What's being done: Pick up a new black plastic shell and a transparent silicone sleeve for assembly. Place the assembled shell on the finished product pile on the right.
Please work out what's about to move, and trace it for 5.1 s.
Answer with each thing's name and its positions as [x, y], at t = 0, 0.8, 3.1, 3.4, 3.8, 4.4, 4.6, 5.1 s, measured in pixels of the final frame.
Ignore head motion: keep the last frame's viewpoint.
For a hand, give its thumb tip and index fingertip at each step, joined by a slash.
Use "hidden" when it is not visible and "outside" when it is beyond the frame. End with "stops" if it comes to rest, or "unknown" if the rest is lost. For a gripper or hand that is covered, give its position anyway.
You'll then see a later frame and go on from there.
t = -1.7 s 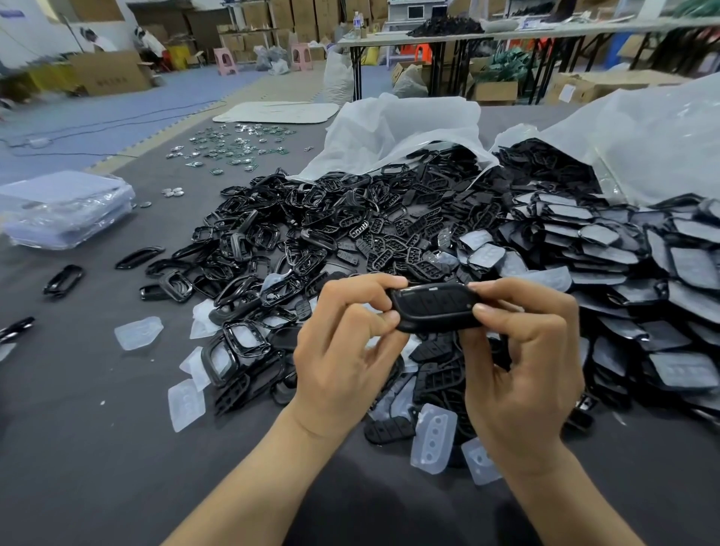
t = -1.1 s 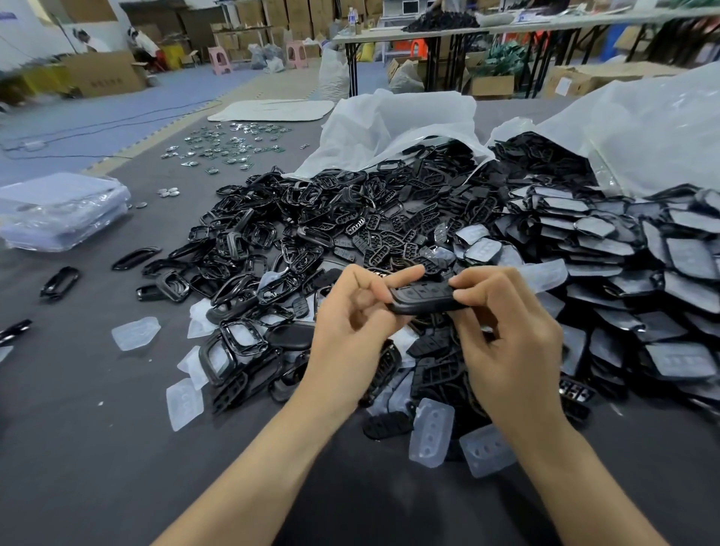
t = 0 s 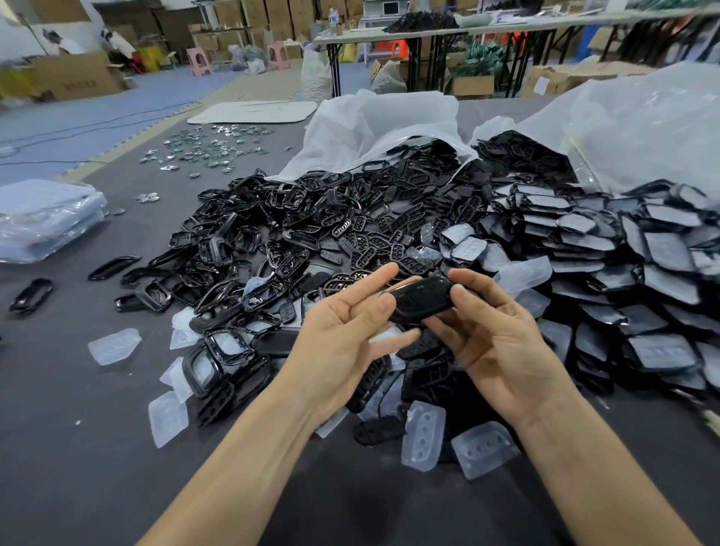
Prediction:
assembled black key fob shell: [420, 299] [663, 364] hidden hidden hidden hidden hidden hidden
left hand: [391, 306]/[398, 269] [615, 389]/[713, 324] [368, 258]/[371, 231] [379, 261]/[382, 256] [339, 281]/[349, 275] [310, 300]/[307, 289] [322, 308]/[317, 302] [295, 298]/[303, 300]
right hand: [452, 295]/[448, 277] [676, 337]/[647, 331] [408, 322]/[377, 308] [419, 323]/[415, 313] [391, 337]/[383, 309] [423, 331]/[410, 302] [436, 333]/[412, 323] [452, 313]/[438, 300]

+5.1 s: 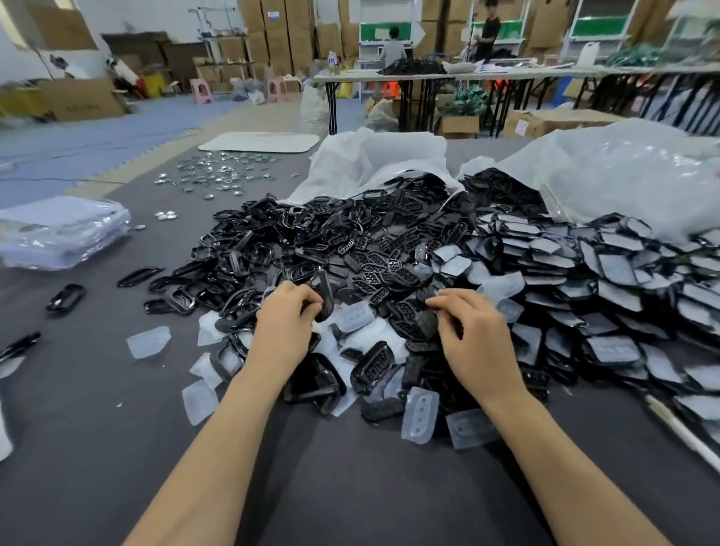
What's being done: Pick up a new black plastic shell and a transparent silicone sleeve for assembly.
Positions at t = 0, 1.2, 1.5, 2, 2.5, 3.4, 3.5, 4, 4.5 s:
glossy black key fob frame: [322, 295] [416, 309] [414, 296] [424, 294] [439, 295] [413, 285] [413, 284] [411, 299] [407, 306]
black button insert: [428, 323] [396, 310] [390, 309] [397, 305] [411, 316] [420, 309] [421, 309] [451, 289] [433, 297]
left hand: [311, 302]/[317, 304] [402, 313]/[397, 261] [398, 308]/[389, 277] [391, 305]/[405, 279] [403, 324]/[405, 265] [411, 314]/[412, 306] [409, 311]/[413, 305] [402, 308]/[403, 307] [386, 304]/[389, 298]
right hand: [444, 314]/[431, 304] [423, 304]/[408, 292] [448, 285]/[416, 288] [445, 311]/[445, 307] [456, 296]/[460, 287] [429, 313]/[421, 301] [429, 308]/[422, 305] [461, 286]/[465, 288] [440, 308]/[448, 304]

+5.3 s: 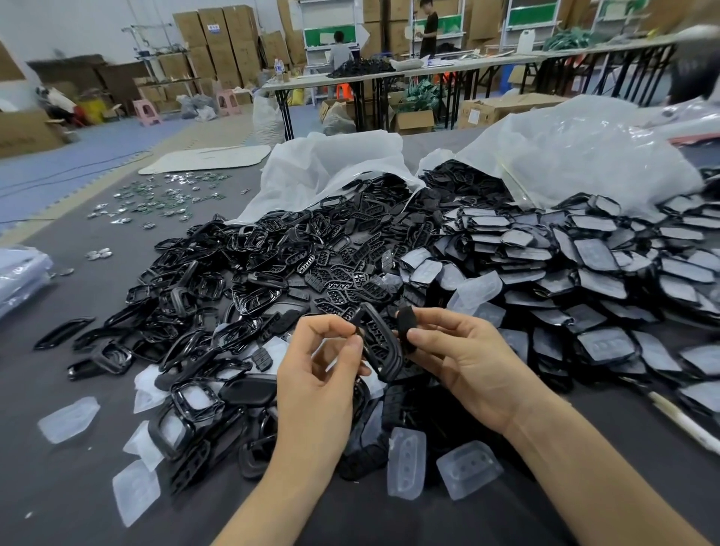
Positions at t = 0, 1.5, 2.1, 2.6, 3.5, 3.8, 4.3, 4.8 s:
glossy black key fob frame: [378, 340] [381, 349] [381, 351] [383, 356] [387, 344] [386, 351] [389, 354] [401, 351]
black button insert: [406, 326] [390, 348] [380, 351] [380, 356] [387, 344] [386, 351] [389, 354] [401, 351]
left hand: [356, 336]/[358, 335] [361, 339]/[366, 334] [367, 341]/[374, 327] [367, 342]/[376, 328] [384, 352]/[394, 352] [390, 355]/[399, 353] [390, 361]/[398, 375] [401, 354]/[395, 381]
right hand: [403, 337]/[395, 317] [389, 343]/[383, 347] [390, 353]/[378, 343] [384, 357]/[379, 347] [398, 352]/[391, 348] [398, 339]/[388, 342] [401, 338]/[391, 341] [404, 323]/[421, 340]

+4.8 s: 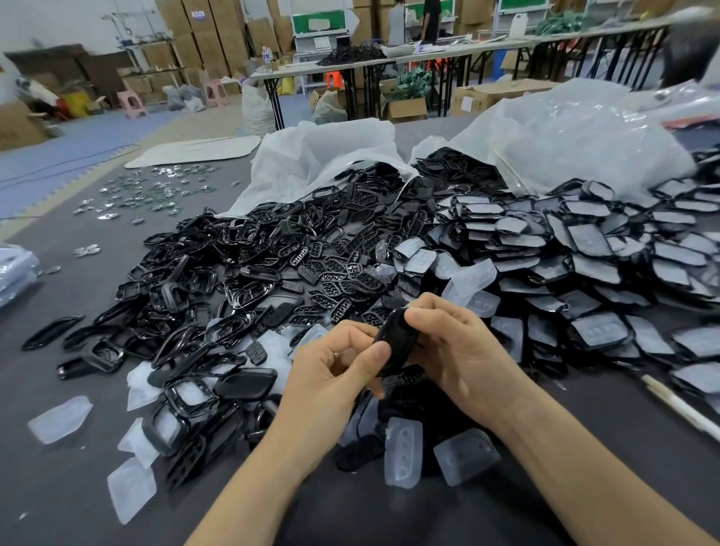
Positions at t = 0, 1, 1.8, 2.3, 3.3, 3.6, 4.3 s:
glossy black key fob frame: [396, 341] [375, 355] [377, 330] [377, 321] [387, 323] [381, 331] [381, 335]
black button insert: [396, 341] [375, 355] [377, 330] [377, 321] [387, 323] [381, 331] [381, 335]
left hand: [395, 344]/[390, 371] [387, 347]/[391, 335] [365, 336]/[373, 328] [363, 336]/[372, 325] [370, 343]/[376, 297] [372, 340]/[381, 316] [374, 345]/[389, 330]
right hand: [398, 313]/[415, 330] [388, 336]/[389, 342] [400, 319]/[387, 327] [402, 314]/[386, 321] [404, 318]/[410, 281] [393, 330]/[395, 310] [394, 335]/[395, 324]

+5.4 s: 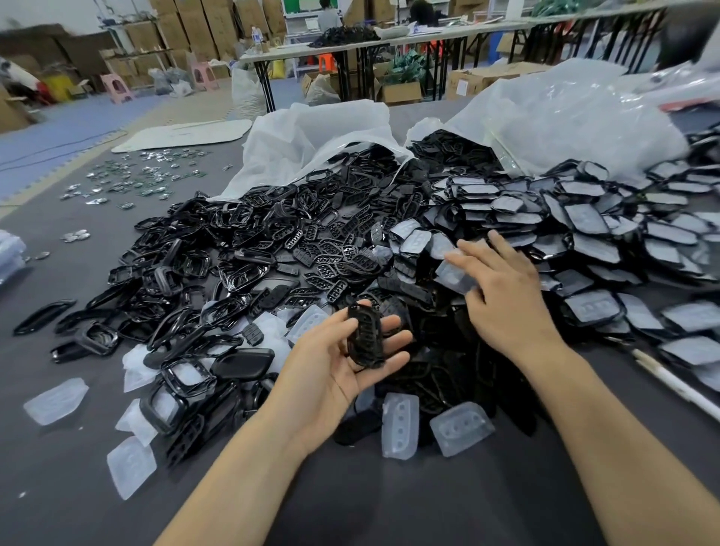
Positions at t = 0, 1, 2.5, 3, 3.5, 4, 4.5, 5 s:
glossy black key fob frame: [364, 335] [369, 338] [365, 317] [364, 318] [362, 320] [367, 324] [368, 319] [362, 322]
black button insert: [364, 335] [369, 336] [365, 317] [364, 318] [362, 320] [367, 324] [368, 319] [362, 322]
transparent silicone sleeve: [457, 275] [445, 273] [406, 268] [405, 271] [396, 280] [404, 272] [421, 270] [415, 290]
left hand: [361, 320]/[383, 306] [370, 345]/[387, 310] [347, 326]/[367, 271] [342, 319]/[369, 272] [364, 339]/[368, 275] [373, 358]/[370, 283] [373, 359]/[374, 282] [367, 330]/[369, 284]
right hand: [478, 286]/[448, 254] [453, 272]/[440, 260] [420, 277]/[419, 275] [420, 279]/[416, 281] [412, 288]/[406, 267] [420, 270]/[420, 264] [431, 263]/[430, 256] [423, 280]/[431, 276]

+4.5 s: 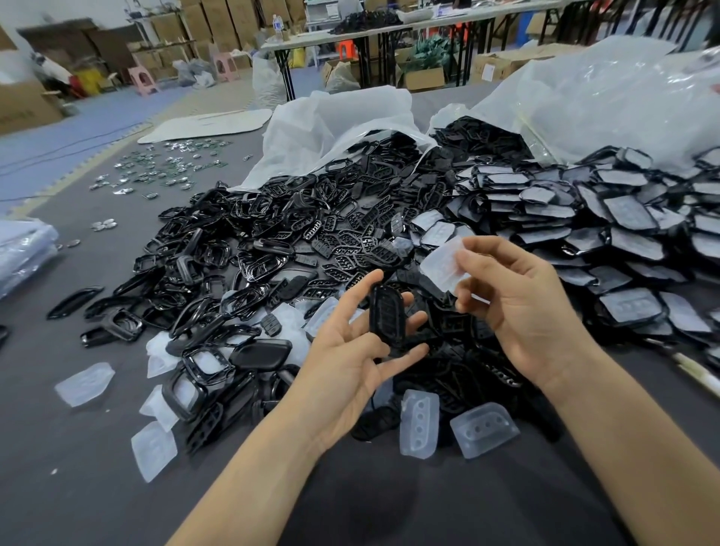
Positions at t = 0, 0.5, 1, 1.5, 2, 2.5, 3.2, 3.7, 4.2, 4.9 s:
glossy black key fob frame: [387, 313] [381, 317] [359, 312] [387, 303] [390, 304] [392, 317] [399, 316] [409, 320] [407, 307] [405, 318]
black button insert: [387, 313] [381, 317] [361, 312] [387, 303] [390, 304] hidden hidden hidden hidden hidden
transparent silicone sleeve: [446, 265] [439, 285] [397, 362] [426, 300] [414, 313] [401, 319] [404, 314] [406, 317] [404, 313] [401, 319]
left hand: [391, 355]/[394, 275] [386, 325]/[389, 277] [356, 301]/[339, 286] [388, 310]/[404, 294] [394, 313]/[411, 301] [409, 311]/[423, 297] [408, 316]/[423, 299] [399, 316]/[430, 306] [393, 317]/[418, 301] [388, 310]/[417, 314]
right hand: [456, 256]/[455, 249] [446, 275]/[455, 270] [400, 346]/[405, 339] [443, 284]/[440, 279] [425, 295]/[419, 284] [397, 297]/[400, 295] [404, 291]/[424, 285] [405, 294]/[416, 264] [411, 289]/[408, 267] [407, 303]/[391, 288]

